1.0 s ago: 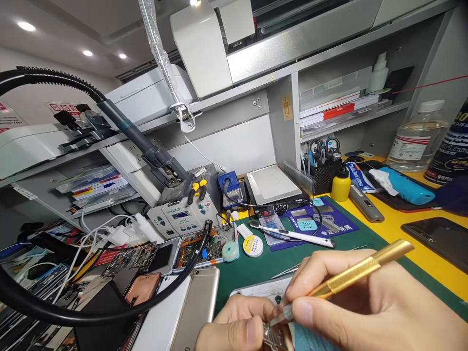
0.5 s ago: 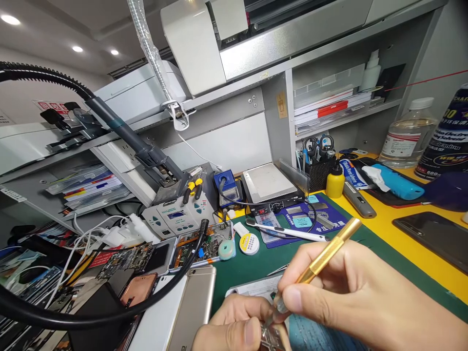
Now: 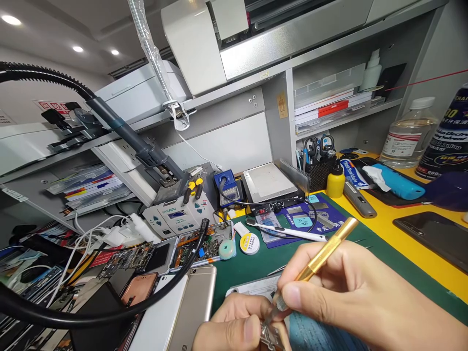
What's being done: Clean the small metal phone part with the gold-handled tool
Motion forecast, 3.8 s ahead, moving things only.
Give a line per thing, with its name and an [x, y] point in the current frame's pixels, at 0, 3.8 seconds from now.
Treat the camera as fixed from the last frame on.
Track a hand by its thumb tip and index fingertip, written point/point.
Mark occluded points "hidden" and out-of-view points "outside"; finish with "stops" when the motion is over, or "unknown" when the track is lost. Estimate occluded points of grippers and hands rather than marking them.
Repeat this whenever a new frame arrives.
right hand: [286, 322]/[290, 309] [276, 272]/[280, 298]

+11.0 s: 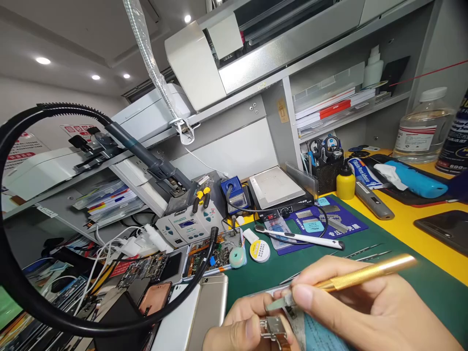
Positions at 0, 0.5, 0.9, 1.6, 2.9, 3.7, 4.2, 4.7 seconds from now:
gold-handled craft knife: hidden [355, 229] [342, 229] [341, 237] [317, 231] [335, 273] [349, 293] [340, 309]
small metal phone part with orange flex cable: hidden outside outside outside [272, 339] [282, 316] [281, 309] [271, 313]

